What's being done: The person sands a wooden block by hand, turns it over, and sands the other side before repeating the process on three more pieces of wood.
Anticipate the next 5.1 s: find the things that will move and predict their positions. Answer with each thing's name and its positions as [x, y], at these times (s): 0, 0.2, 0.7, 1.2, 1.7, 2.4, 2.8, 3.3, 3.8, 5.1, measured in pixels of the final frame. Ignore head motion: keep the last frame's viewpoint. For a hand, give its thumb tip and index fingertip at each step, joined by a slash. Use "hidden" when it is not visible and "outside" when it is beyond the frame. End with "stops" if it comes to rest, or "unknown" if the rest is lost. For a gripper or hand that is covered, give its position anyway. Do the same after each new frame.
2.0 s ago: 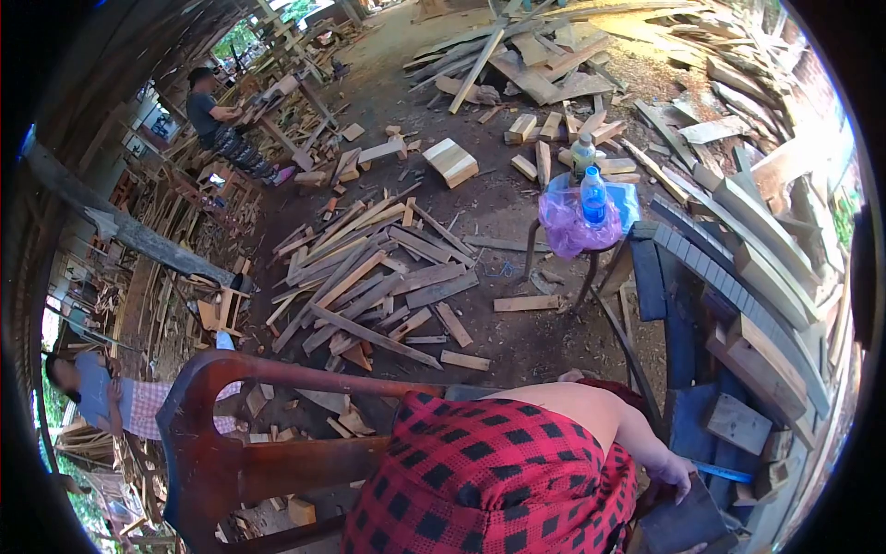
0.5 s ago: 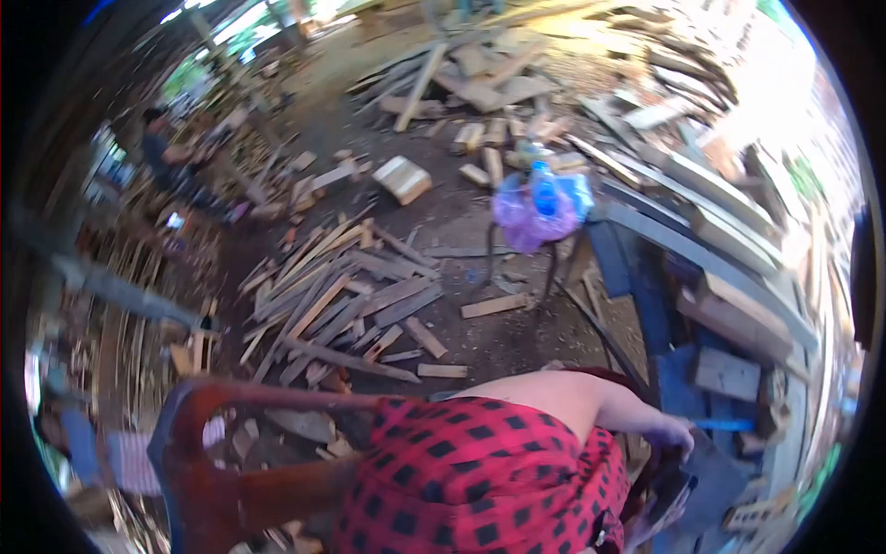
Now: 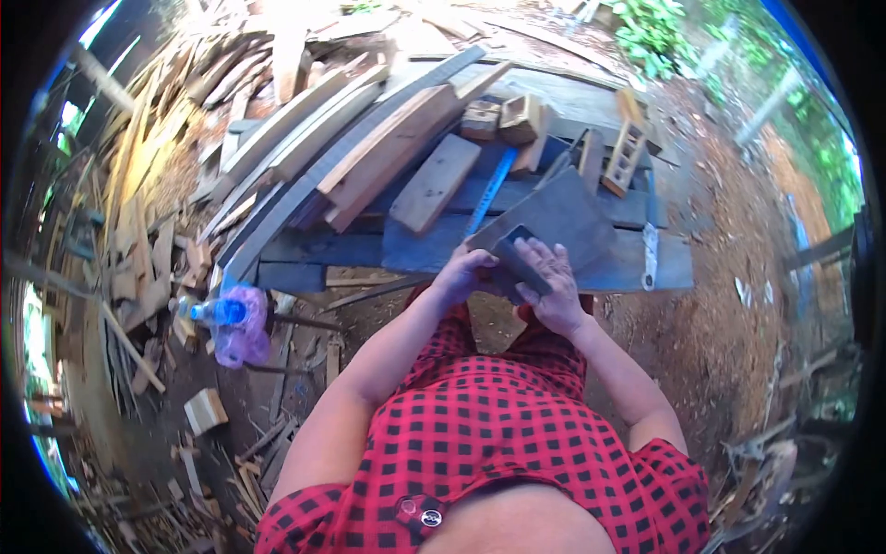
dark square wooden block: [554, 229] [538, 233] [535, 230] [540, 231] [539, 229] [572, 54] [591, 89] [574, 100] [572, 92] [572, 92]
small dark sanding block: [523, 259] [588, 198] [577, 194] [617, 248] [633, 235] [618, 226] [615, 225] [614, 227] [613, 225] [609, 232]
left hand: [494, 259]/[503, 250] [494, 259]/[502, 251] [494, 259]/[503, 246] [495, 258]/[503, 248] [505, 251]/[497, 225] [577, 38]/[569, 43] [583, 58]/[578, 66] [554, 61]/[559, 75] [588, 97]/[570, 72] [245, 196]/[234, 184]
right hand: [534, 276]/[538, 241] [568, 221]/[579, 191] [570, 214]/[583, 191] [610, 260]/[618, 239] [624, 247]/[630, 240] [607, 240]/[621, 221] [605, 237]/[615, 217] [600, 237]/[613, 217] [597, 239]/[619, 218] [596, 239]/[616, 224]

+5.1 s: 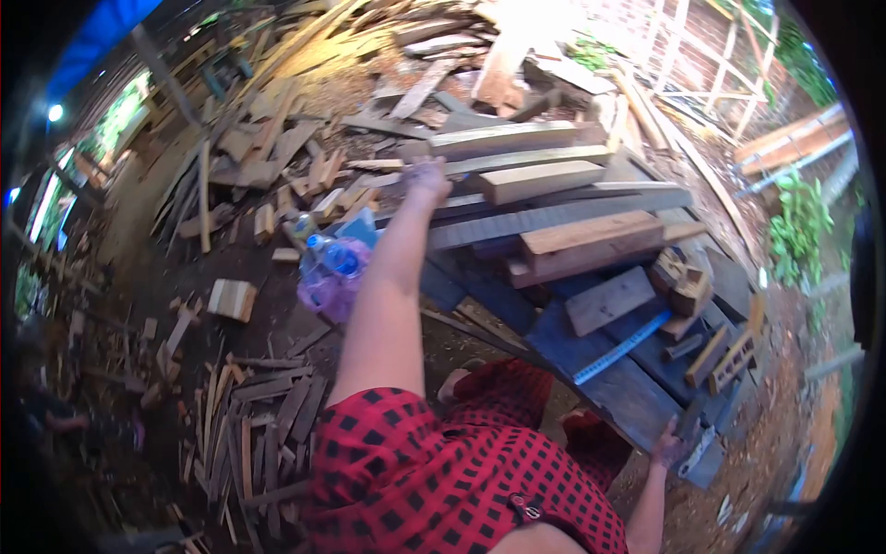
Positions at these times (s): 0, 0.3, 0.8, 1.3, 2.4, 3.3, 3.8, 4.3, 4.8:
small dark sanding block: [688, 418] [689, 416] [690, 416] [691, 416] hidden hidden hidden [682, 416] [668, 411]
long narrow wooden plank: [526, 158] [509, 162] [499, 156] [498, 151] [558, 349] [577, 335] [575, 297] [532, 342] [558, 372]
left hand: [444, 184]/[437, 165] [444, 180]/[435, 163] [461, 169]/[446, 158] [436, 185]/[418, 160] [487, 383]/[490, 353] [476, 330]/[450, 275] [523, 329]/[522, 282] [515, 354]/[521, 333] [510, 373]/[516, 350]

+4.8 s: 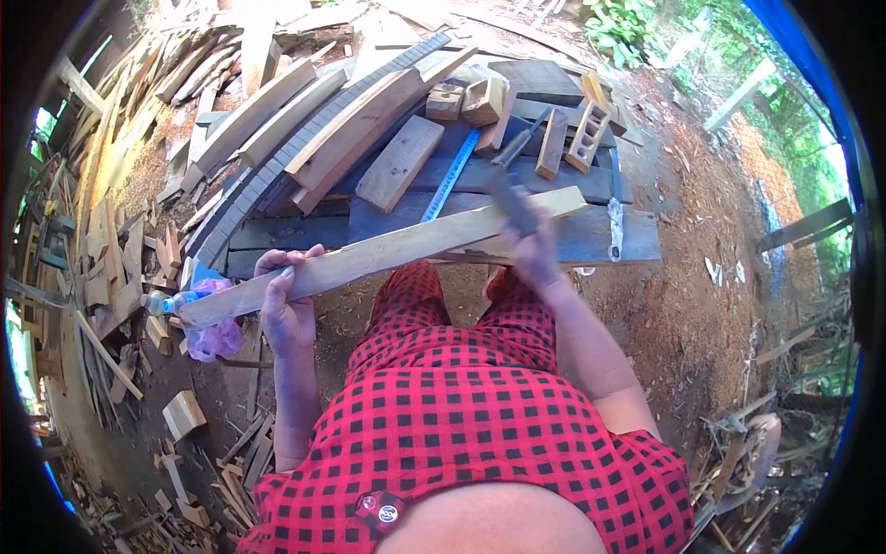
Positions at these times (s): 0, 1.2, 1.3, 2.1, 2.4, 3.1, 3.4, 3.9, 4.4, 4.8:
small dark sanding block: [512, 204] [580, 186] [573, 188] [457, 232] [588, 185] [440, 246] [591, 186] [475, 223] [602, 189] [595, 194]
long narrow wooden plank: [388, 251] [341, 274] [339, 274] [328, 281] [324, 284] [329, 287] [323, 287] [321, 292] [323, 295] [330, 283]
left hand: [289, 275]/[280, 253] [285, 279]/[277, 263] [284, 280]/[275, 263] [284, 284]/[276, 268] [283, 285]/[274, 268] [285, 290]/[276, 273] [285, 289]/[275, 271] [286, 292]/[275, 275] [285, 292]/[277, 271] [289, 283]/[304, 271]
right hand: [506, 218]/[509, 199] [564, 196]/[571, 205] [561, 197]/[568, 200] [455, 249]/[455, 217] [572, 191]/[580, 206] [441, 267]/[431, 234] [578, 196]/[580, 193] [477, 249]/[483, 222] [588, 201]/[591, 200] [577, 206]/[581, 207]

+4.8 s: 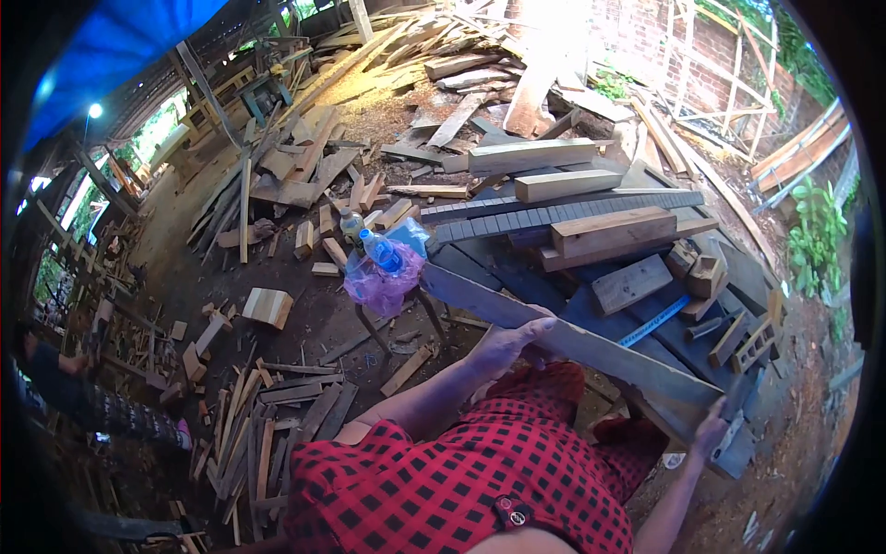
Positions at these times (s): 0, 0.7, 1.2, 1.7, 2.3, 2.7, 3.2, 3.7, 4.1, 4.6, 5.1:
small dark sanding block: [735, 397] [744, 396] [703, 376] [735, 390] [731, 402] [683, 385] [728, 433] [675, 407] [672, 407] [673, 407] [642, 339]
long narrow wooden plank: [570, 341] [575, 340] [569, 328] [570, 344] [575, 338] [598, 346] [600, 325] [608, 290] [586, 243] [556, 191] [580, 194]
left hand: [546, 319]/[554, 318] [541, 308]/[561, 313] [555, 307]/[567, 314] [546, 330]/[551, 326] [551, 330]/[552, 304] [557, 327]/[561, 300] [589, 344]/[606, 309] [576, 234]/[598, 256] [506, 188]/[537, 203] [494, 181]/[519, 183] [502, 187]/[517, 209]
right hand: [719, 399]/[719, 403] [736, 396]/[731, 395] [685, 388]/[690, 389] [723, 392]/[717, 402] [720, 404]/[720, 406] [674, 400]/[690, 387] [714, 435]/[712, 437] [661, 414]/[681, 405] [656, 415]/[679, 403] [657, 414]/[678, 401] [629, 354]/[645, 335]

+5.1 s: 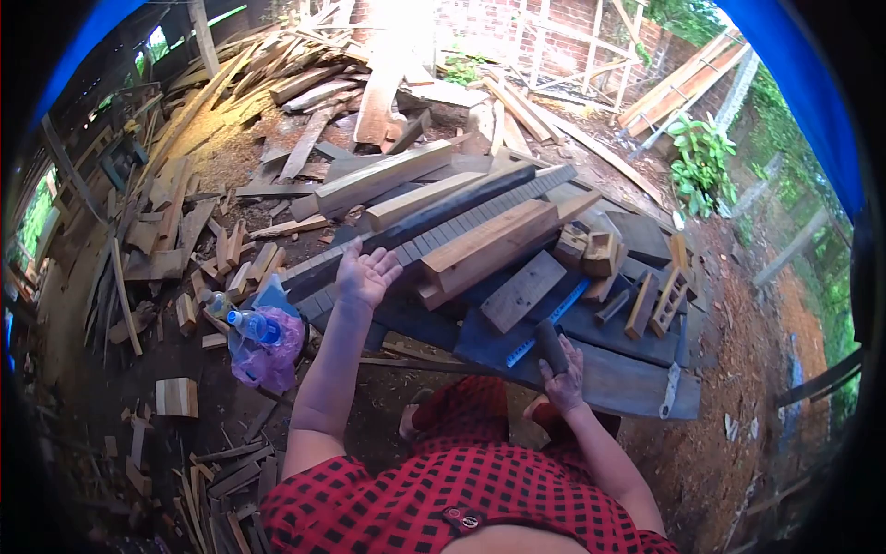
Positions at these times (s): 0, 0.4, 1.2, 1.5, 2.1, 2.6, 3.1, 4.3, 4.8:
small dark sanding block: [551, 346] [547, 350] [546, 350] [546, 351] [567, 343] [677, 375] [585, 358] [522, 385] [628, 348]
short thick wooden plank: [382, 177] [392, 169] [391, 175] [407, 155] [456, 159] [571, 328] [552, 351] [557, 367] [537, 367]
left hand: [355, 236]/[378, 250] [362, 187]/[347, 177] [361, 206]/[348, 189] [398, 150]/[383, 132] [406, 103]/[393, 88] [534, 285]/[533, 278] [465, 307]/[486, 322] [460, 348]/[480, 357] [456, 350]/[474, 362]
right hand: [542, 365]/[553, 341] [537, 365]/[549, 337] [536, 364]/[549, 337] [536, 365]/[548, 338] [558, 359]/[568, 340] [672, 380]/[664, 374] [572, 372]/[589, 348] [520, 400]/[525, 368] [607, 361]/[615, 364]

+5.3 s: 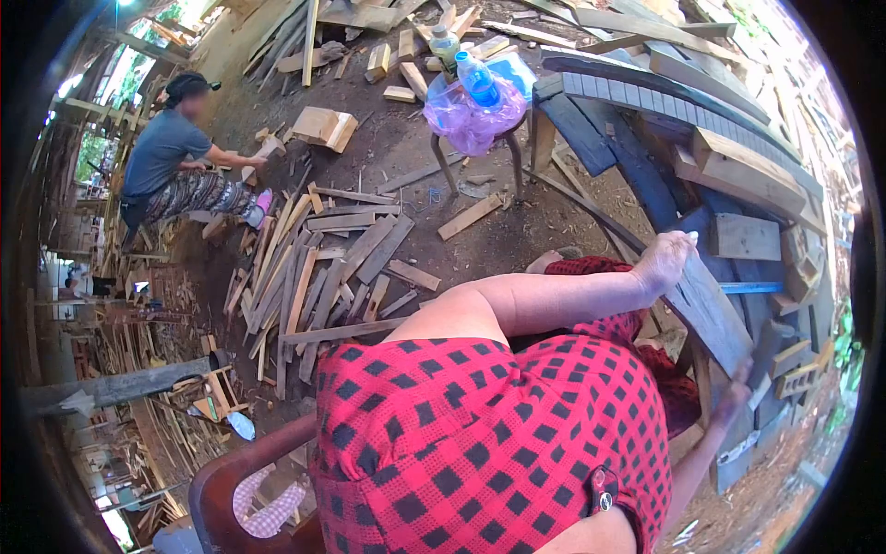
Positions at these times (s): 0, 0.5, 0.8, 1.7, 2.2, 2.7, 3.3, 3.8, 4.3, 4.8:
small dark sanding block: [766, 353] [727, 328] [739, 347] [769, 398] [728, 340] [734, 341] [768, 393] stops
short thick wooden plank: [709, 307] [718, 325] [715, 324] [716, 330] stops
left hand: [691, 233]/[692, 261] [689, 237]/[692, 265] [685, 240]/[688, 266] [685, 244]/[688, 271] [681, 246]/[684, 272] [679, 249]/[683, 273] [682, 251]/[685, 276] [675, 251]/[680, 275] [679, 246]/[684, 266] [681, 256]/[689, 275]
right hand: [736, 369]/[742, 363] [712, 334]/[729, 318] [728, 355]/[737, 339] [755, 387]/[746, 395] [713, 347]/[730, 335] [722, 347]/[730, 334] [750, 388]/[745, 403] [755, 387]/[763, 387] stops

